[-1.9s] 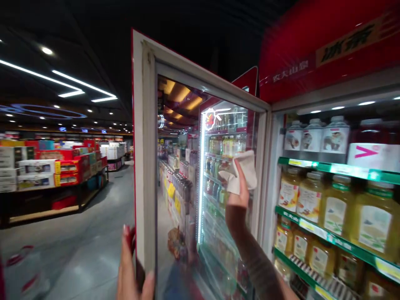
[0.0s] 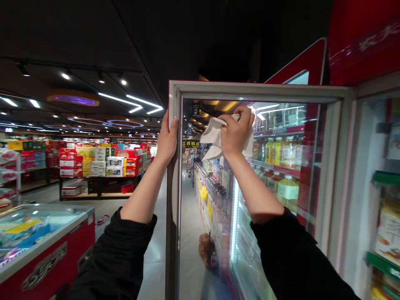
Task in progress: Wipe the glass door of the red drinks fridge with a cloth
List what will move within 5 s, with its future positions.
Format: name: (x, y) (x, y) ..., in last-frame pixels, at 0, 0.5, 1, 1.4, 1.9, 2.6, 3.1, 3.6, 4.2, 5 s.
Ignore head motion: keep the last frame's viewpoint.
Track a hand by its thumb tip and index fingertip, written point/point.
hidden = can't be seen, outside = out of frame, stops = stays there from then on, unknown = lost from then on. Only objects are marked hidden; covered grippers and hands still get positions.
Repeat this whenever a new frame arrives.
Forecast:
white cloth: (220, 136) (222, 116) (220, 107) (213, 111) (211, 106) (216, 114) (223, 115) (227, 112) (220, 111) (240, 114)
red-framed glass fridge door: (253, 204) (245, 190) (243, 185) (243, 184) (243, 184) (238, 187) (234, 188) (236, 188) (240, 188) (241, 190)
left hand: (176, 117)/(171, 110) (176, 117)/(171, 108) (182, 113)/(172, 93) (182, 124)/(173, 100) (185, 130)/(175, 104) (183, 130)/(175, 106) (183, 130)/(176, 106) (184, 135)/(189, 112) (181, 136)/(191, 113) (188, 144)/(203, 119)
right hand: (227, 123)/(215, 117) (201, 126)/(189, 112) (208, 122)/(190, 102) (209, 124)/(189, 107) (205, 122)/(186, 101) (214, 129)/(192, 110) (218, 129)/(197, 105) (220, 125)/(201, 102) (211, 125)/(201, 103) (226, 124)/(216, 101)

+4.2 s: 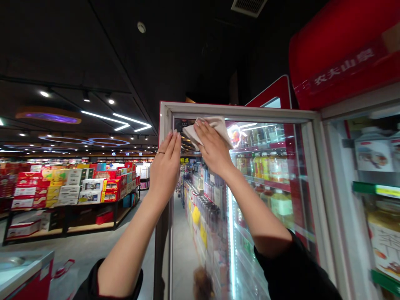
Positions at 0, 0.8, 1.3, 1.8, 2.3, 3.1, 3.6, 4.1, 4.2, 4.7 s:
white cloth: (211, 131) (230, 133) (232, 132) (233, 131) (233, 134) (245, 132) (252, 131) (248, 135) (250, 137) (254, 136)
left hand: (172, 156)/(183, 132) (180, 165)/(195, 139) (182, 163)/(196, 140) (183, 164)/(195, 139) (187, 163)/(194, 138) (199, 165)/(204, 139) (212, 158)/(218, 135) (213, 162)/(216, 139) stops
right hand: (203, 143)/(192, 123) (218, 142)/(206, 121) (222, 142)/(210, 120) (223, 142)/(210, 122) (225, 143)/(211, 122) (237, 141)/(220, 120) (243, 140)/(226, 118) (243, 145)/(226, 124) (245, 146)/(227, 126) (249, 145)/(231, 127)

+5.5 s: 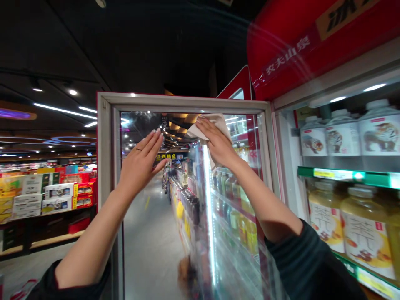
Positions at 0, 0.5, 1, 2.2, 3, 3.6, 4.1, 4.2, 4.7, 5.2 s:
white cloth: (214, 127) (219, 128) (220, 130) (226, 132) (227, 130) (226, 127) (228, 126) (230, 128) (232, 129) (239, 129)
red-framed glass fridge door: (194, 208) (193, 208) (196, 209) (178, 210) (180, 203) (190, 197) (196, 200) (196, 199) (191, 199) (192, 198)
right hand: (211, 138)/(193, 119) (214, 140)/(197, 120) (214, 139)/(200, 119) (215, 138)/(205, 117) (218, 137)/(206, 119) (220, 136)/(208, 118) (223, 135)/(210, 116) (226, 137)/(213, 117) (225, 136)/(213, 117) (232, 137)/(220, 118)

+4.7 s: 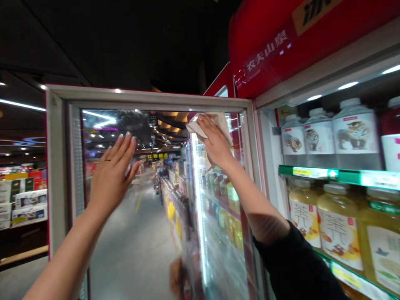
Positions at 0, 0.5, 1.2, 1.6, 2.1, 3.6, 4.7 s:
white cloth: (214, 128) (221, 129) (239, 128) (238, 129) (238, 132) (242, 125) (227, 131)
red-framed glass fridge door: (168, 207) (168, 206) (174, 203) (175, 202) (174, 200) stops
left hand: (139, 161)/(136, 137) (137, 160)/(134, 136) (162, 171)/(168, 148) stops
right hand: (208, 136)/(194, 116) (214, 137)/(201, 116) (227, 136)/(216, 115) (227, 137)/(216, 115) (227, 139)/(216, 119) (238, 136)/(227, 114) (224, 143)/(209, 122)

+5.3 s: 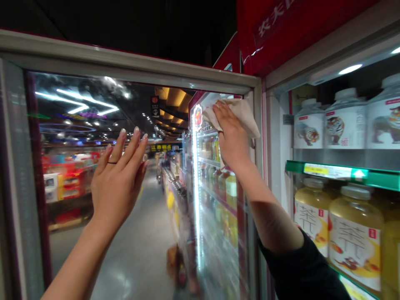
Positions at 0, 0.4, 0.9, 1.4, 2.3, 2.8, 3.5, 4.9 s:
white cloth: (236, 118) (226, 116) (210, 121) (202, 123) (182, 124) (174, 115) (174, 116) (134, 123)
red-framed glass fridge door: (153, 192) (151, 192) (152, 195) (156, 198) (159, 197) (168, 199) (165, 209) (124, 222)
left hand: (144, 162)/(147, 135) (142, 163)/(145, 135) (143, 162)/(145, 135) (143, 162)/(146, 134) (143, 161)/(147, 135) (140, 161)/(149, 135) (96, 168)/(102, 134) outside
right hand: (224, 132)/(206, 105) (218, 132)/(199, 105) (204, 136)/(179, 109) (200, 139)/(173, 113) (185, 139)/(155, 115) (178, 133)/(149, 108) (172, 136)/(143, 105) (133, 140)/(86, 98)

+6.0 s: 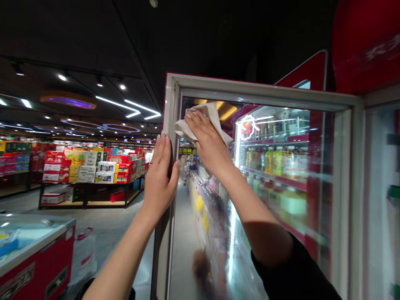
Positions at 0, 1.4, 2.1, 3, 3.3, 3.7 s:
white cloth: (203, 122) (204, 132) (201, 146) (210, 147) (218, 147) (231, 150)
left hand: (175, 163)/(171, 136) (173, 176)/(170, 151) (172, 176)/(170, 153) (172, 179)/(181, 159) (172, 180)/(181, 158) (172, 183)/(183, 161)
right hand: (204, 139)/(182, 113) (203, 152)/(180, 128) (202, 160)/(178, 137) (211, 161)/(190, 136) (215, 160)/(197, 135) (216, 156)/(207, 131)

